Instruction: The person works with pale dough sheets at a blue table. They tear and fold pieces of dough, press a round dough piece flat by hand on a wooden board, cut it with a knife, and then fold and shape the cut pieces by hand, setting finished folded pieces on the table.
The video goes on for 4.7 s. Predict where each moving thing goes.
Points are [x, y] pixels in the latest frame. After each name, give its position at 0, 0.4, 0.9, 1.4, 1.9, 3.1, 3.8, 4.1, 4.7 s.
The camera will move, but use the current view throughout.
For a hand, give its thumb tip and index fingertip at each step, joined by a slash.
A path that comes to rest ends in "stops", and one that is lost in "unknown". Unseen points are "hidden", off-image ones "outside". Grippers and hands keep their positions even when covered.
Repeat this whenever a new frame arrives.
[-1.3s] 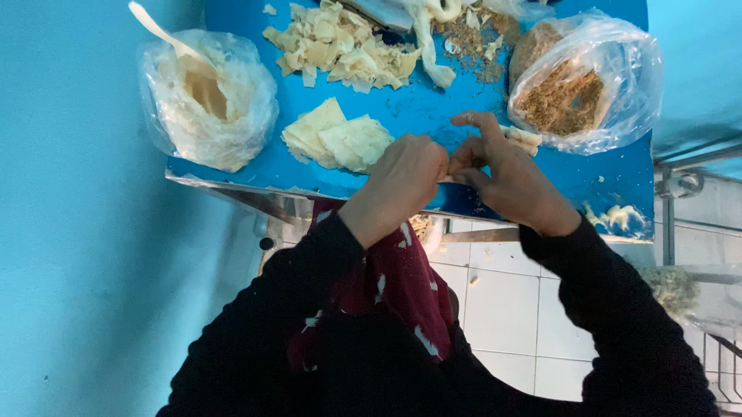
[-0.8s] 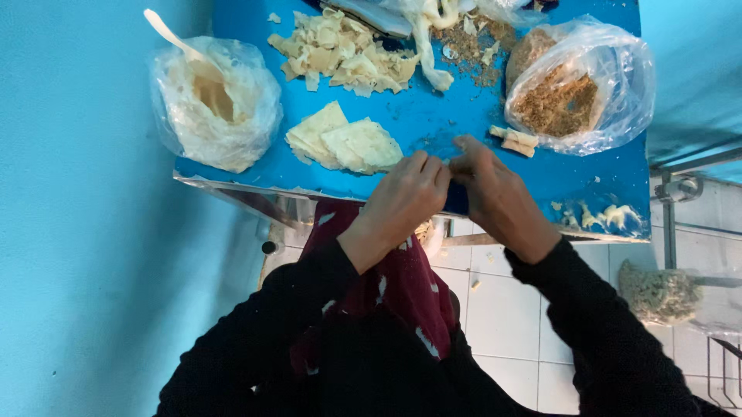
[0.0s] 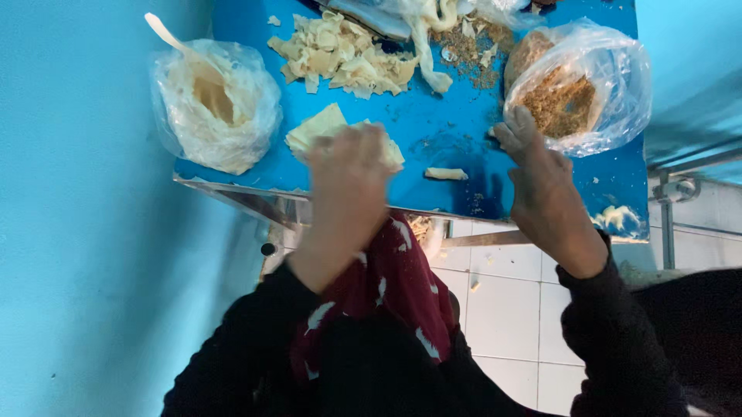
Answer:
small rolled dough stick: [446, 174] [501, 162] [521, 162] stops
thin pale dough sheet: hidden hidden [373, 127] [369, 135] [491, 136] [439, 205] [441, 197] stops
left hand: [401, 171]/[385, 131] [355, 140]/[350, 134] [367, 117]/[362, 114] [361, 133]/[354, 98] [366, 148]/[372, 125] [397, 232]/[423, 215] [410, 225]/[424, 209] stops
right hand: [498, 184]/[484, 124] [498, 165]/[517, 124] [378, 153]/[397, 100] [384, 138]/[403, 91] [498, 155]/[524, 108] [653, 267]/[639, 231] [483, 195]/[432, 175] [481, 183]/[455, 161] [487, 182]/[454, 160]

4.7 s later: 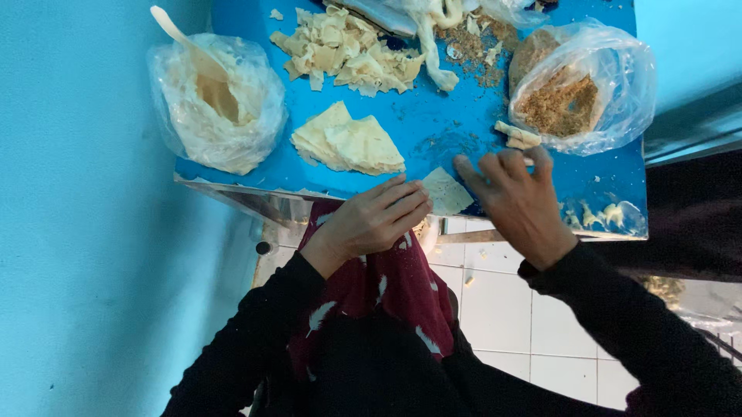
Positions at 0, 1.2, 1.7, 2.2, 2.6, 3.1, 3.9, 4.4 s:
thin pale dough sheet: [444, 192] [444, 192] [444, 192] [436, 188] [439, 186] [439, 184] [430, 176] [433, 173]
left hand: [411, 221]/[426, 204] [407, 221]/[424, 207] [414, 204]/[403, 188] [413, 197]/[404, 189] [422, 192]/[414, 188] [421, 208]/[430, 191] [419, 197]/[424, 190] [420, 193]/[421, 185]
right hand: [489, 180]/[456, 158] [556, 136]/[564, 101] [494, 161]/[511, 123] [463, 205]/[451, 181] [470, 192]/[477, 151] [466, 197]/[466, 149] [436, 192]/[433, 131] [442, 189]/[441, 150]

